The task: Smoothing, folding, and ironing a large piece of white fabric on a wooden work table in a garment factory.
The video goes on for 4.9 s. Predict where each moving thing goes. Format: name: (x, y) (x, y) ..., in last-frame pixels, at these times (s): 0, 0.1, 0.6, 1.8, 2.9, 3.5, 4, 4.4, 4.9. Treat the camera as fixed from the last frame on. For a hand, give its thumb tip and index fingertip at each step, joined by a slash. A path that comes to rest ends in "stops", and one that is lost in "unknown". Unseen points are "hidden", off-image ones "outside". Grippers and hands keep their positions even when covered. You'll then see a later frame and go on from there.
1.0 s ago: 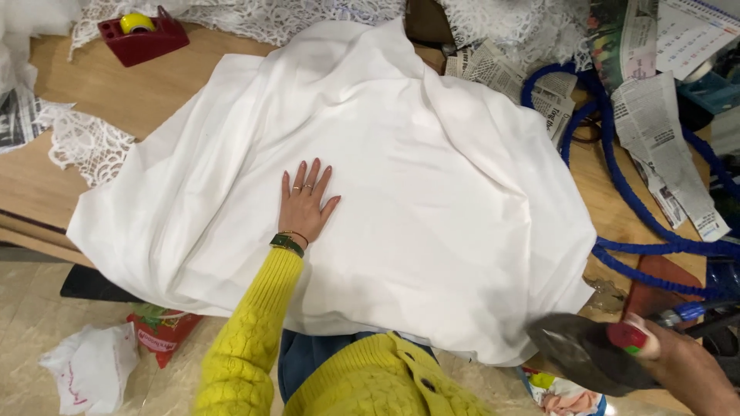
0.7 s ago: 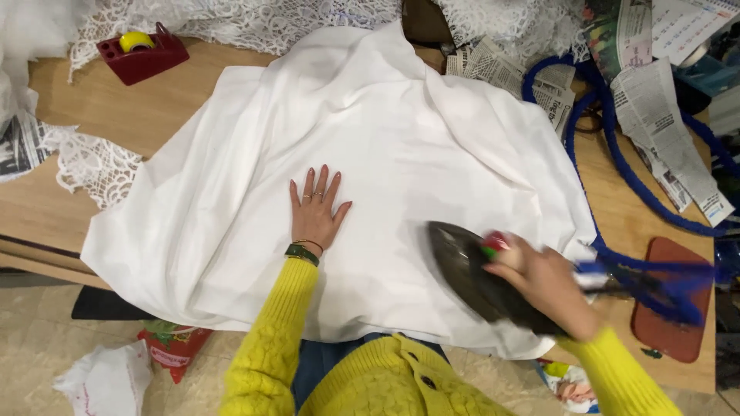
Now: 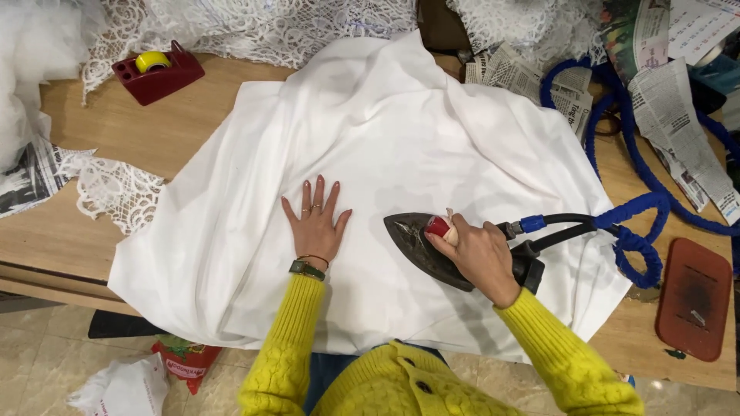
black steam iron with red knob: (453, 251) (451, 248) (458, 217) (436, 247) (462, 199) (453, 209) (456, 190) (452, 199) (449, 242)
left hand: (349, 209)/(337, 183) (349, 208)/(336, 183) (349, 209)/(336, 183) (314, 200)/(308, 178) (307, 193)/(303, 176) (298, 192)/(287, 174) (439, 348)/(443, 314) (447, 341)/(442, 315) (441, 356)/(443, 326)
right hand: (429, 237)/(454, 222) (426, 231)/(453, 218) (432, 204)/(454, 185) (405, 258)/(427, 230) (437, 186)/(461, 167) (425, 205)/(447, 180) (428, 174)/(449, 147) (423, 198)/(442, 172) (420, 245)/(439, 209)

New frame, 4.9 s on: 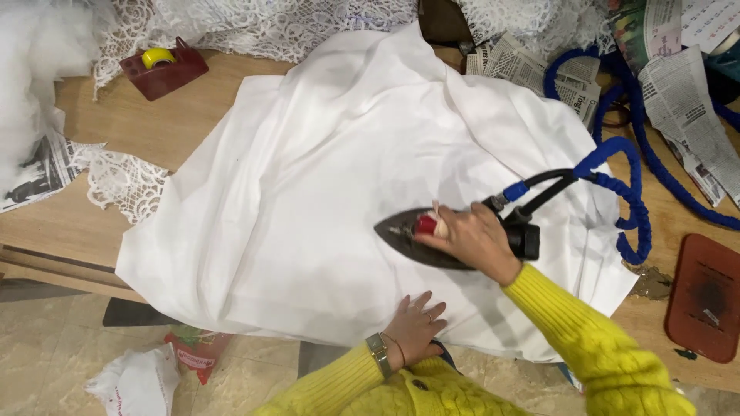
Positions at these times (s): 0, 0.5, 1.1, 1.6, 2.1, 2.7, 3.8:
black steam iron with red knob: (449, 238) (447, 213) (453, 190) (452, 224) (455, 217) (467, 203) (726, 311)
left hand: (442, 354)/(445, 324) (445, 354)/(446, 322) (447, 349)/(445, 321) (448, 348)/(445, 321) (448, 344)/(445, 316) (449, 342)/(445, 317) (447, 337)/(452, 317)
right hand: (419, 240)/(439, 204) (415, 204)/(440, 172) (419, 176)/(451, 147) (418, 221)/(446, 189) (421, 216)/(444, 182) (433, 199)/(459, 165) outside

